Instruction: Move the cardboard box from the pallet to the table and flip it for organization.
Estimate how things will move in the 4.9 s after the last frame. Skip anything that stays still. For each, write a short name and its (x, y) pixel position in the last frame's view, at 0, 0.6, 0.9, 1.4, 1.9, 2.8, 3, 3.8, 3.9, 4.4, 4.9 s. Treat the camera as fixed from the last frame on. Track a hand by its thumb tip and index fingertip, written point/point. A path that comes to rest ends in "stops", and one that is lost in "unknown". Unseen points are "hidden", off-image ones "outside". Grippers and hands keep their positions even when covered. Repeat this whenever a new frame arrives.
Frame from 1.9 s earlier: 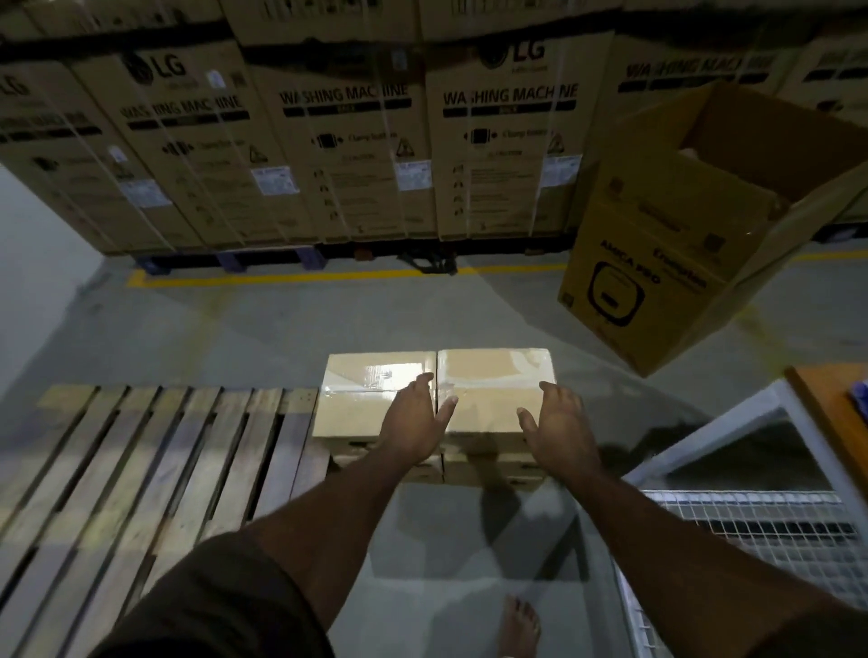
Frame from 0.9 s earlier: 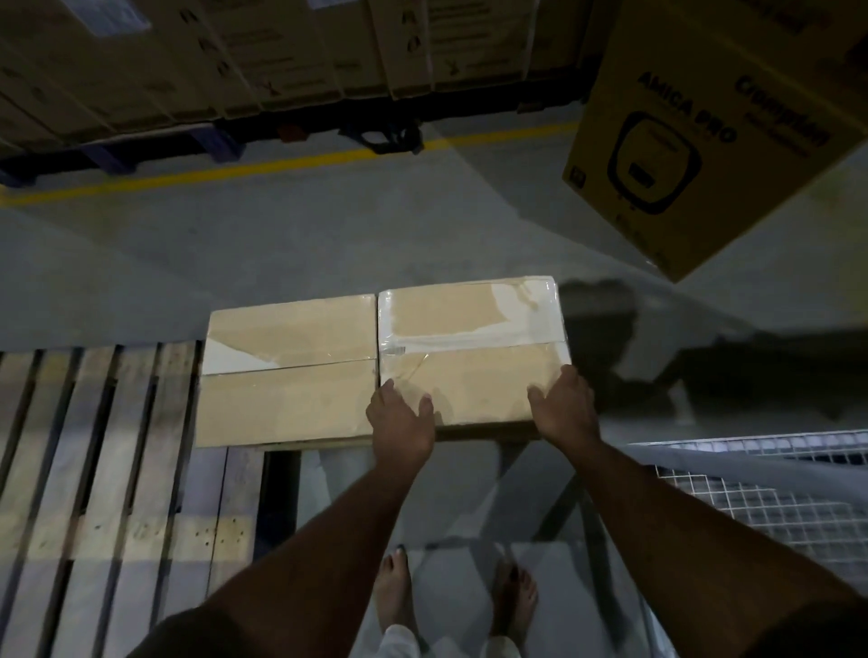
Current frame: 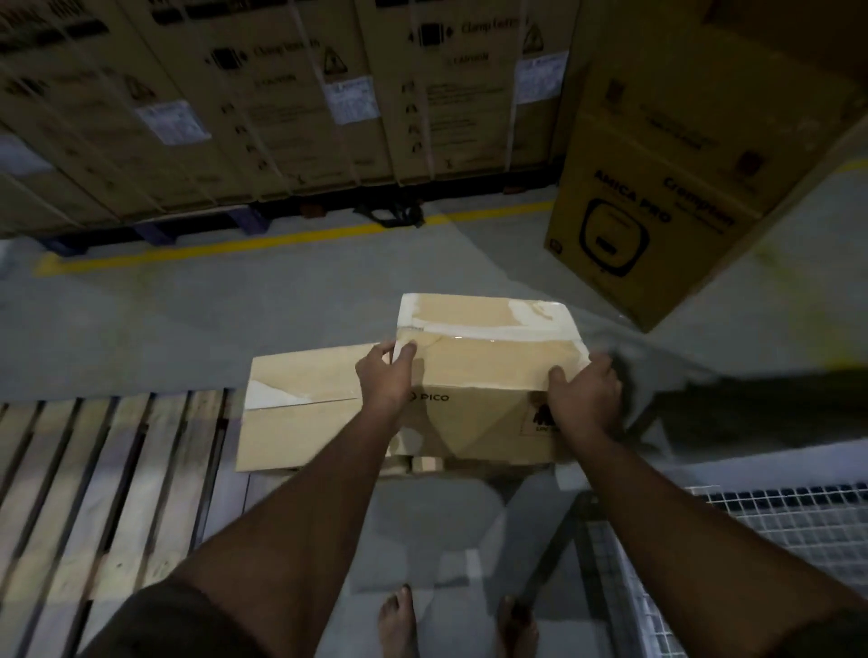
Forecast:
PICO cardboard box with torn hole: (488, 376) (519, 344) (574, 494) hidden hidden hidden hidden hidden hidden hidden hidden
left hand: (411, 339)/(397, 343) (300, 283)/(300, 256) (89, 416)/(156, 328) unknown
right hand: (555, 366)/(591, 357) (831, 332)/outside unknown

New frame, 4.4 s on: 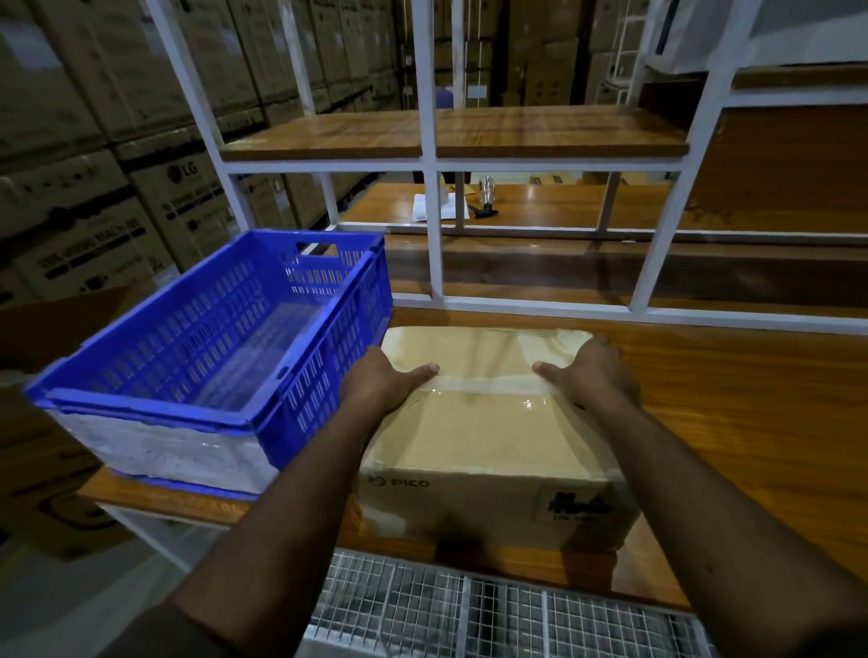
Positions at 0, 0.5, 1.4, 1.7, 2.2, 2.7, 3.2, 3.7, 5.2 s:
PICO cardboard box with torn hole: (492, 434) (494, 429) (490, 380) (490, 379) (491, 377) (507, 331) (504, 405) (507, 405) (500, 404)
left hand: (435, 363)/(382, 358) (424, 352)/(381, 353) (427, 319)/(383, 329) (428, 327)/(385, 338) (421, 308)/(379, 330) (417, 304)/(380, 299) (442, 377)/(390, 344) (493, 395)/(474, 367) (449, 350)/(422, 319)
right hand: (534, 365)/(593, 346) (542, 355)/(585, 353) (562, 313)/(605, 315) (554, 321)/(594, 313) (554, 300)/(599, 322) (584, 290)/(624, 286) (573, 378)/(610, 353) (517, 387)/(516, 375) (548, 339)/(567, 329)

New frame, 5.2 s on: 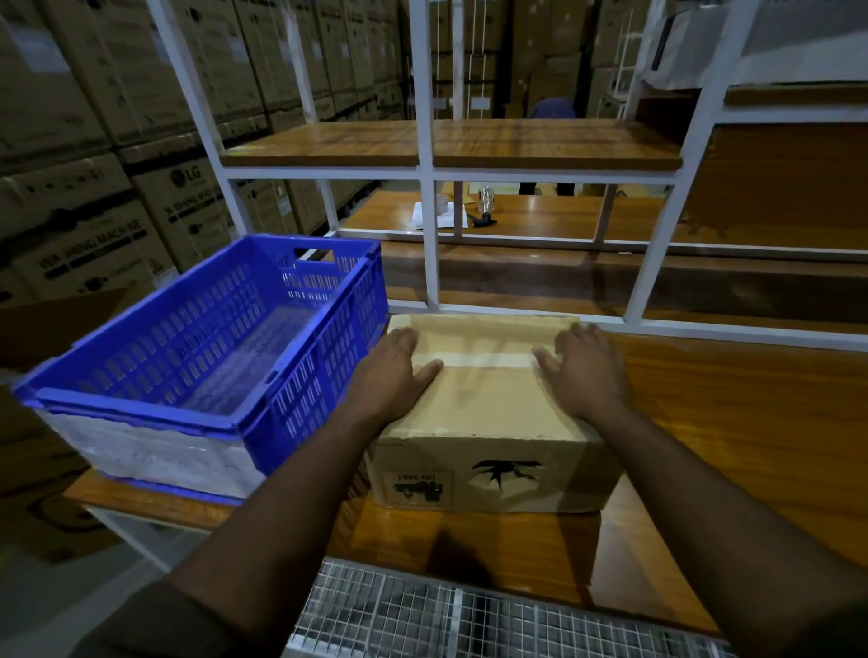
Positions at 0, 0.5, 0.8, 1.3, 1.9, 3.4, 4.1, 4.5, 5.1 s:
PICO cardboard box with torn hole: (490, 412) (494, 373) (494, 375) (489, 391) (493, 388) (499, 390) (522, 350) (470, 371) (469, 368)
left hand: (440, 358)/(414, 326) (432, 348)/(370, 294) (429, 348)/(355, 289) (460, 353)/(413, 298) (489, 363)/(474, 316) (454, 374)/(400, 306) (426, 382)/(408, 365) (392, 319)/(376, 289) (438, 321)/(419, 280)
right hand: (538, 348)/(558, 339) (568, 336)/(623, 304) (567, 350)/(647, 312) (536, 342)/(553, 316) (495, 334)/(499, 335) (590, 362)/(628, 357) (460, 299)/(492, 224) (406, 332)/(398, 277) (468, 305)/(486, 286)

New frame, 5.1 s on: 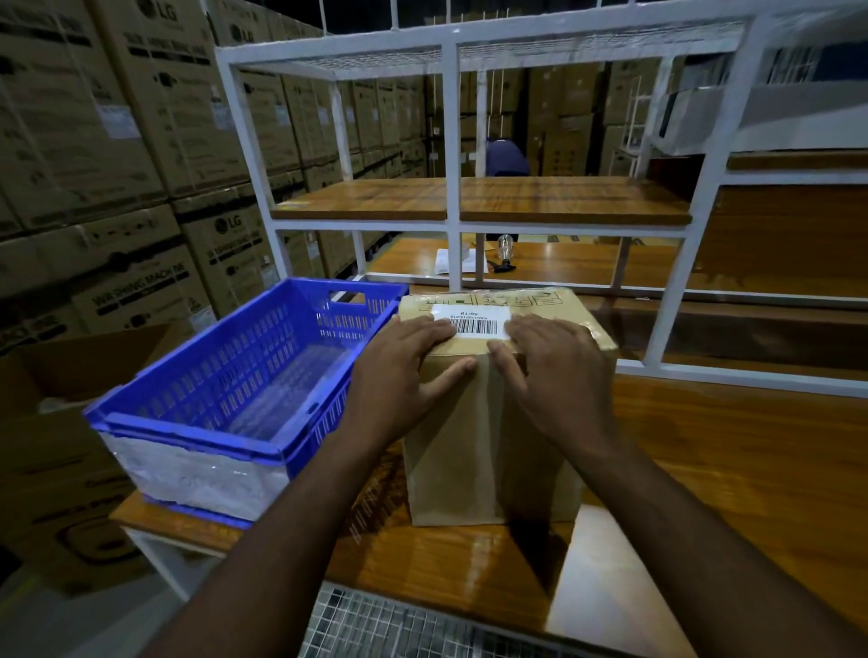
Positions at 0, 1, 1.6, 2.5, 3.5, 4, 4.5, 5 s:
PICO cardboard box with torn hole: (499, 403) (499, 403) (500, 404) (507, 420) (495, 393) (492, 389) (493, 392) (476, 378)
left hand: (469, 359)/(452, 323) (462, 362)/(444, 319) (452, 471)/(427, 435) (421, 358)/(400, 325) (471, 366)/(447, 313) (480, 357)/(459, 309) (454, 366)/(409, 302) (372, 345)/(385, 350)
right hand: (496, 346)/(512, 329) (559, 350)/(568, 326) (556, 442)/(568, 430) (592, 350)/(610, 326) (524, 368)/(542, 319) (507, 357)/(515, 309) (530, 370)/(585, 305) (516, 384)/(552, 308)

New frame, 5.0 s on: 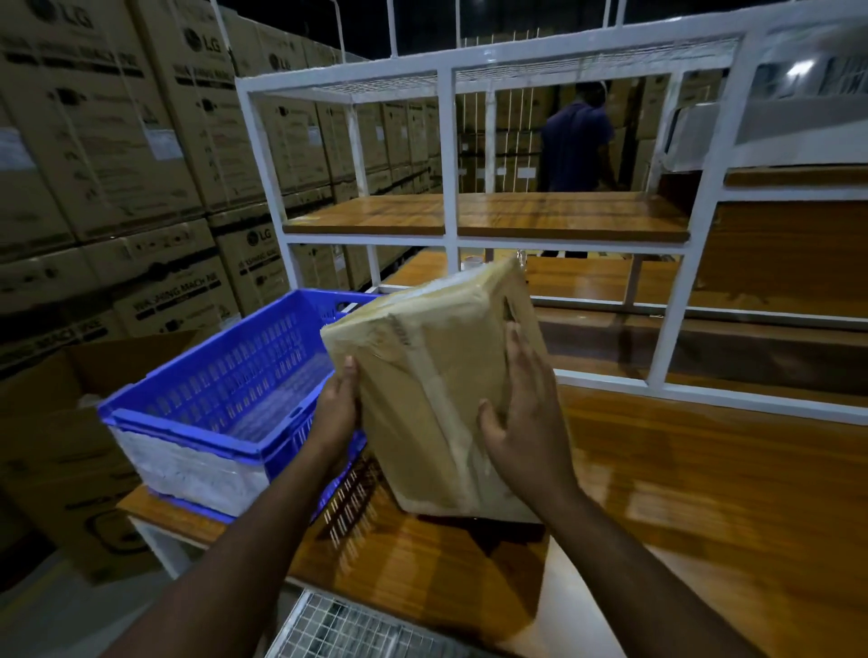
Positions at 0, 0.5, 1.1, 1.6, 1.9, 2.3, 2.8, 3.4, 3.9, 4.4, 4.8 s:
PICO cardboard box with torn hole: (445, 389) (382, 251) (232, 223) (284, 295) (299, 320) (305, 317) stops
left hand: (348, 354)/(366, 360) (262, 258)/(287, 258) (152, 194)/(162, 186) (241, 286)/(237, 266) (259, 312)/(253, 289) (264, 316)/(251, 300) (266, 315)/(252, 281) (278, 301)/(276, 259) (253, 313)/(238, 269) (137, 376)/(104, 328) outside
right hand: (479, 396)/(512, 323) (437, 273)/(462, 182) (294, 231)/(320, 158) (319, 297)/(335, 252) (338, 320)/(345, 294) (349, 314)/(351, 296) (344, 317)/(361, 278) (329, 302)/(325, 262) (264, 311)/(267, 271) (133, 375)/(139, 331) outside

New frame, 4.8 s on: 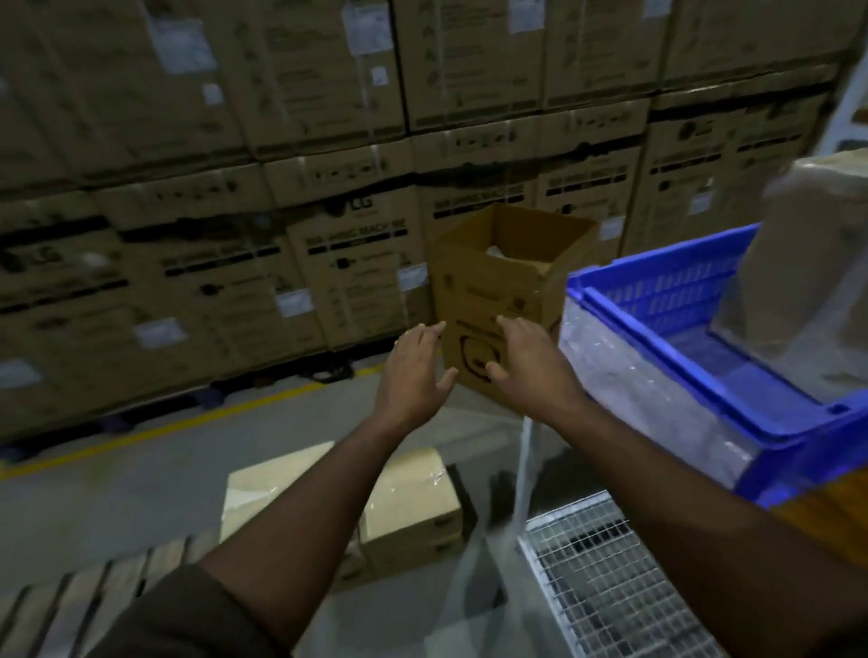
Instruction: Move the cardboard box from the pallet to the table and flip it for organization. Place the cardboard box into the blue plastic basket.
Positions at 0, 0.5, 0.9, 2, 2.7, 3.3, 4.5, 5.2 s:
PICO cardboard box with clear tape: (408, 501) (408, 501) (408, 501) (407, 514) (426, 500) (417, 405) (566, 462) outside
left hand: (456, 366)/(439, 320) (314, 477)/(304, 440) (303, 491)/(298, 463) (383, 513)/(364, 515) (381, 473)/(360, 474) (336, 356)/(321, 358) (330, 345)/(344, 327) outside
right hand: (489, 362)/(503, 313) (359, 449)/(374, 410) (341, 461)/(357, 428) (430, 487)/(440, 476) (437, 451)/(452, 439) (446, 340)/(465, 338) (777, 527)/(801, 538) unknown

